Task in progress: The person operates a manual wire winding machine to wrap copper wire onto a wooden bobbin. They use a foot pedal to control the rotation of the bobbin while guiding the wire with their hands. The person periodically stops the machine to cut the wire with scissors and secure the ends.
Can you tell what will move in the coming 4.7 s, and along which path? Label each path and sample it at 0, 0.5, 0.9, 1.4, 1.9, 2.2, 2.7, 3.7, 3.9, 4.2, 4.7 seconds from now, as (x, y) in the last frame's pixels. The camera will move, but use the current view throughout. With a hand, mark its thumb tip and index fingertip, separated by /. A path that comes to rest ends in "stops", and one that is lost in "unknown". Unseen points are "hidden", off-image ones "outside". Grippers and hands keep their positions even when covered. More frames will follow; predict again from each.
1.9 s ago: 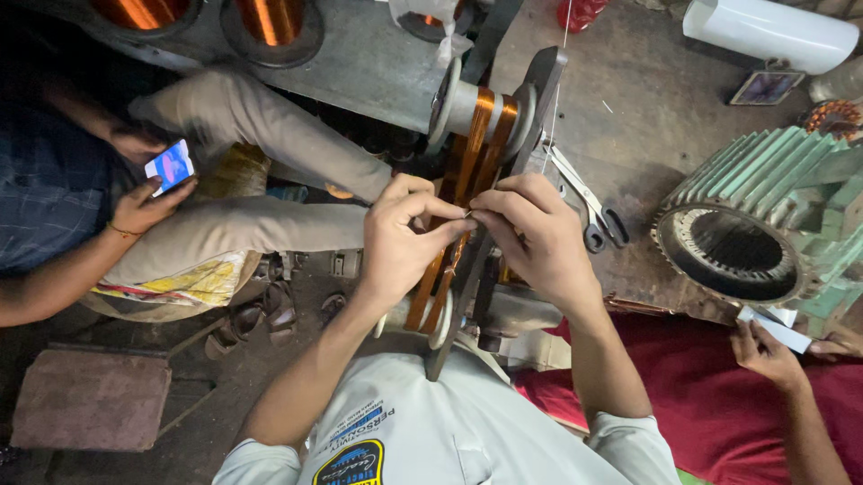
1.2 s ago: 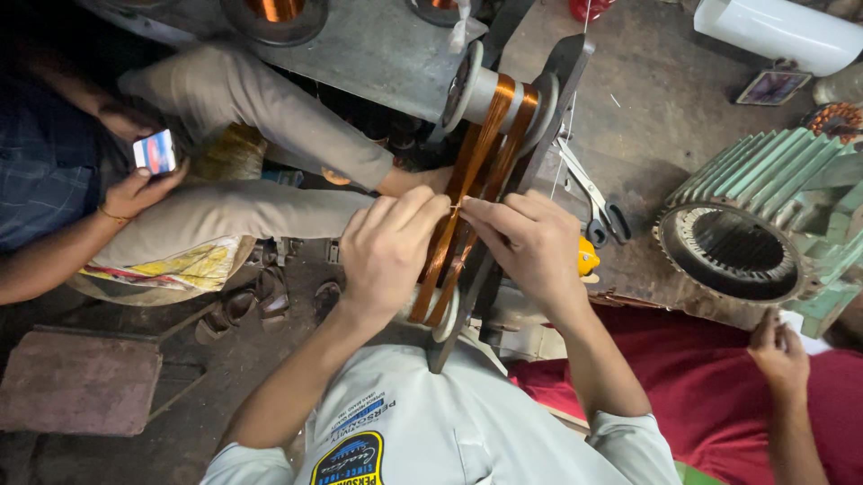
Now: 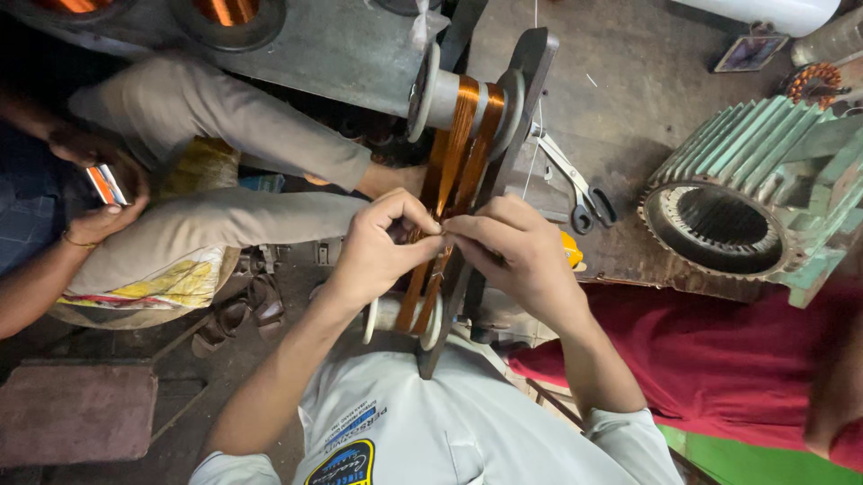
black-handled scissors: (577, 185) (577, 185) (577, 185) (585, 189) (551, 385) (467, 388) (431, 336) (639, 205) (648, 130) (615, 88) (539, 75)
white tying string: (534, 159) (546, 175) (505, 198) (492, 193) (506, 208) (514, 216) (512, 222) (491, 101) (486, 99) (534, 25) (512, 3)
left hand: (446, 239)/(429, 231) (438, 243)/(430, 229) (421, 246)/(422, 235) (408, 271)/(397, 261) (409, 275)/(396, 260) (417, 282)/(405, 265) (415, 301)/(397, 289) (555, 163)/(553, 159) (602, 144)/(599, 141) (563, 140)/(560, 138) (581, 116)/(577, 112)
right hand: (456, 243)/(451, 224) (468, 235)/(464, 214) (575, 193)/(573, 184) (593, 223)/(603, 212) (578, 443)/(514, 399) outside/(449, 448) (415, 417)/(388, 374) (577, 238)/(617, 217) (596, 185)/(636, 160) (595, 128)/(609, 111) (557, 97)/(557, 85)

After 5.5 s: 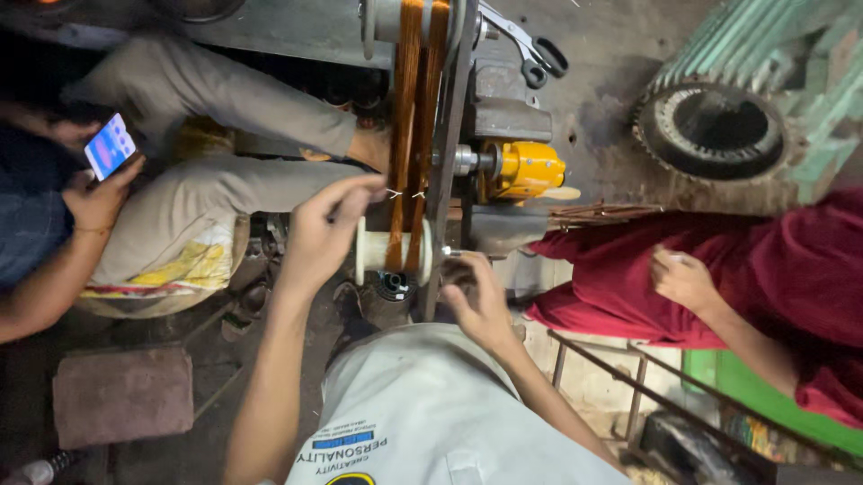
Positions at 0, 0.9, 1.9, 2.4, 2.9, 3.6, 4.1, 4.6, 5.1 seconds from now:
left hand: (366, 195)/(376, 185) (440, 194)/(427, 195) (360, 257)/(351, 212) (401, 310)/(406, 299) (391, 330)/(393, 323) (433, 367)/(447, 333) (431, 358)/(437, 341) (436, 356)/(434, 323) (485, 324)/(490, 297)
right hand: (455, 281)/(456, 261) (445, 271)/(452, 242) (553, 248)/(555, 239) (550, 287)/(541, 268) (414, 360)/(408, 346) (452, 358)/(450, 346) (449, 360)/(442, 348) (472, 323)/(470, 318) (496, 312)/(500, 280)

